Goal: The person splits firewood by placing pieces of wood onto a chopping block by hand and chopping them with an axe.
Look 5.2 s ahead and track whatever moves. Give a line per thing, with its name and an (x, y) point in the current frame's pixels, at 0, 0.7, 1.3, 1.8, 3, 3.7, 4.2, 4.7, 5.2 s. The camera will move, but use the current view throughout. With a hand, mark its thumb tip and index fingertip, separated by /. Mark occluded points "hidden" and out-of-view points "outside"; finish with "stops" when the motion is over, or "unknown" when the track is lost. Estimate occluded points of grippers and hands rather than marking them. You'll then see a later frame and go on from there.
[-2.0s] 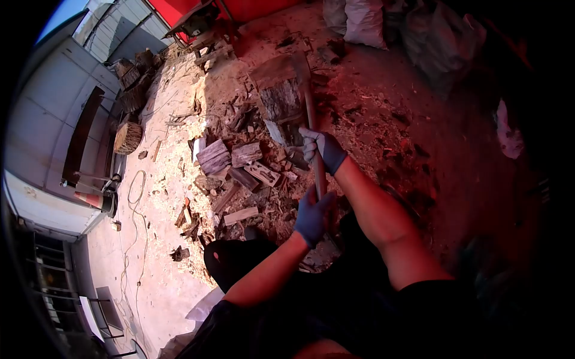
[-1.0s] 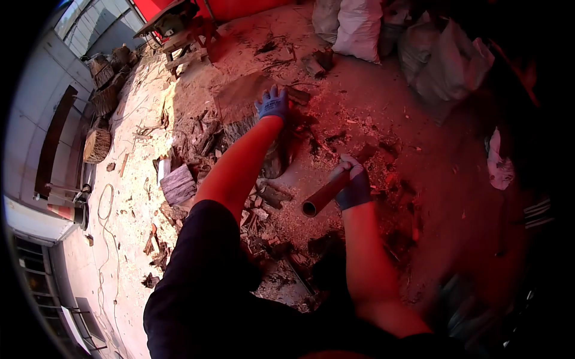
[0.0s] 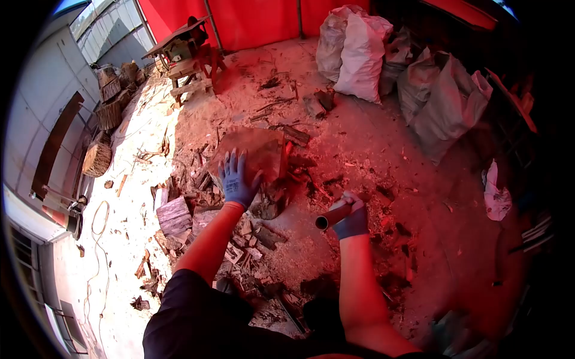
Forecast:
long-handled axe: (340, 213) (337, 216) (334, 220) (320, 215) (328, 226) (330, 268) (337, 270) (345, 265) (344, 268)
thick log chunk: (252, 157) (247, 158) (247, 149) (241, 141) (244, 155) stops
left hand: (259, 175)/(242, 159) (238, 162)/(219, 157) (227, 149)/(217, 136) (292, 154)/(287, 133) (182, 303)/(178, 299) unknown
right hand: (345, 190)/(352, 201) (341, 190)/(347, 198) (334, 194)/(340, 201) (324, 192)/(329, 199) (331, 208)/(335, 215) (331, 253)/(335, 260) (339, 256)/(343, 261) (345, 258)/(350, 265) (340, 255)/(347, 262)

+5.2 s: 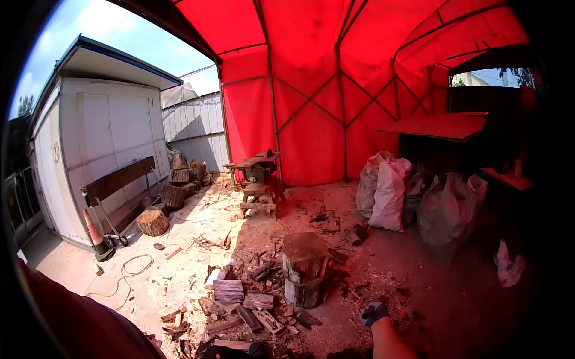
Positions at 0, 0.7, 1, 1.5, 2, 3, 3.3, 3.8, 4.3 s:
long-handled axe: (369, 313) (367, 312) (365, 311) (367, 311) (337, 276) (294, 282) (293, 282) stops
left hand: (125, 321)/(103, 283) (145, 324)/(118, 294) (191, 337)/(164, 309) (362, 327)/(361, 311) (327, 353)/(321, 342) (312, 344)/(306, 349) (310, 344)/(306, 349) stops
right hand: (366, 305)/(371, 308) (368, 303)/(372, 307) (366, 303)/(370, 307) (357, 306)/(358, 309) (320, 313)/(325, 315) (289, 308)/(294, 313) (288, 308)/(293, 313) (285, 308)/(291, 314) (283, 308)/(288, 313)

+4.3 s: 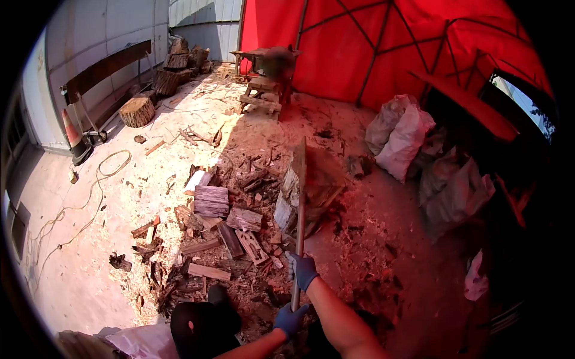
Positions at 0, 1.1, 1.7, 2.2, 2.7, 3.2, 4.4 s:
long-handled axe: (301, 215) (344, 139) (306, 207) (337, 234) (331, 235) (326, 231) (368, 247)
left hand: (307, 306)/(301, 312) (325, 241)/(321, 235) (318, 305)/(311, 312) (340, 327)/(333, 330) (339, 320)/(332, 328) (331, 320)/(325, 322) (342, 199)/(334, 183)
right hand: (286, 251)/(292, 259) (296, 237)/(298, 239) (292, 254)/(299, 256) (318, 270)/(323, 276) (310, 266)/(314, 272) (307, 266)/(313, 272) (355, 251)/(360, 258)

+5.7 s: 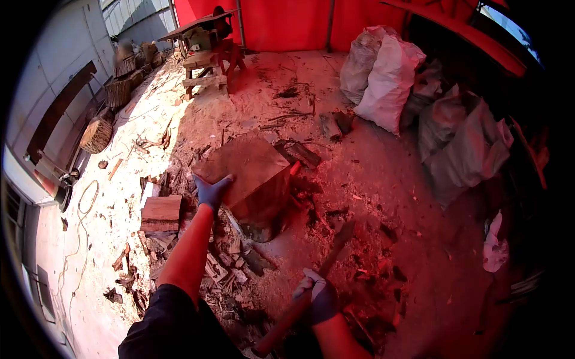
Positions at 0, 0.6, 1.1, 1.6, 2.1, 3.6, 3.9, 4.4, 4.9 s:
long-handled axe: (323, 267) (313, 273) (284, 311) (231, 286) (214, 264) (215, 251) (256, 251) (270, 277) (261, 270)
thick log chunk: (246, 175) (250, 173) (216, 208) stops
left hand: (227, 176)/(202, 167) (227, 179)/(214, 176) outside outside outside outside/(258, 354) outside outside outside
right hand: (305, 271)/(311, 277) (296, 274)/(301, 279) (271, 297)/(277, 305) (222, 339)/(229, 340) (215, 308)/(226, 316) (213, 310)/(224, 314) (245, 305)/(256, 309) (265, 306)/(274, 310) (255, 302)/(262, 306)

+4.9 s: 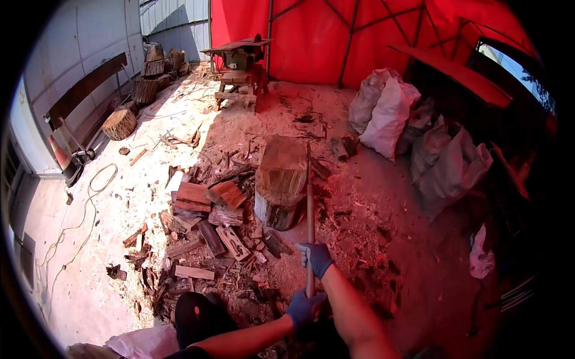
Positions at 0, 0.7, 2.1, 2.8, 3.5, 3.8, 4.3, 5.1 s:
long-handled axe: (310, 211) (264, 244) hidden (266, 219) (324, 159) (337, 179) (337, 194) (315, 213)
left hand: (326, 294)/(319, 299) (301, 336)/(296, 337) (294, 10)/(300, 10) (272, 300)/(269, 300) (333, 260)/(330, 259) (349, 251)/(346, 253) (356, 267)/(353, 268) (343, 278)/(340, 280)
right hand: (298, 245)/(302, 249) (260, 283)/(266, 286) (268, 28)/(278, 34) (253, 253)/(257, 258) (312, 196)/(316, 204) (327, 207)/(332, 212) (330, 226)/(336, 229) (311, 241)/(317, 243)

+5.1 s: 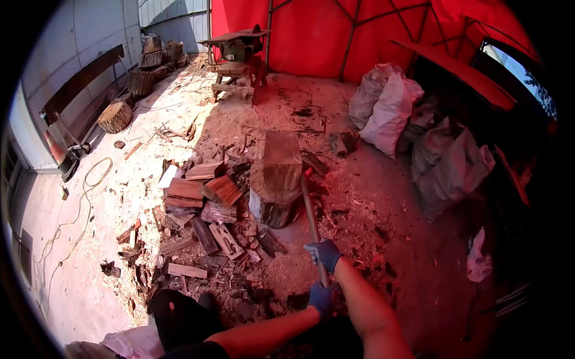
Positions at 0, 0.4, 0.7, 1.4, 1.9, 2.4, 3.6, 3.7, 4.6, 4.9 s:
long-handled axe: (311, 215) (306, 204) (279, 209) (273, 215) (270, 218) (277, 226) (255, 255) (237, 277) (168, 222) (169, 220)
left hand: (338, 285)/(335, 287) (314, 319)/(310, 314) (288, 316)/(284, 311) (293, 250)/(293, 245) (287, 306)/(292, 306) (290, 285)/(286, 289) (183, 336)/(179, 316) (151, 330)/(144, 311) (134, 139)/(128, 149) (142, 163)/(140, 172)
right hand: (306, 245)/(313, 247) (290, 259)/(297, 267) (265, 250)/(271, 257) (278, 164)/(285, 170) (262, 253)/(266, 258) (266, 232)/(267, 239) (253, 242)/(248, 248) (238, 257)/(235, 261) (326, 235)/(320, 242) (352, 243)/(350, 250)

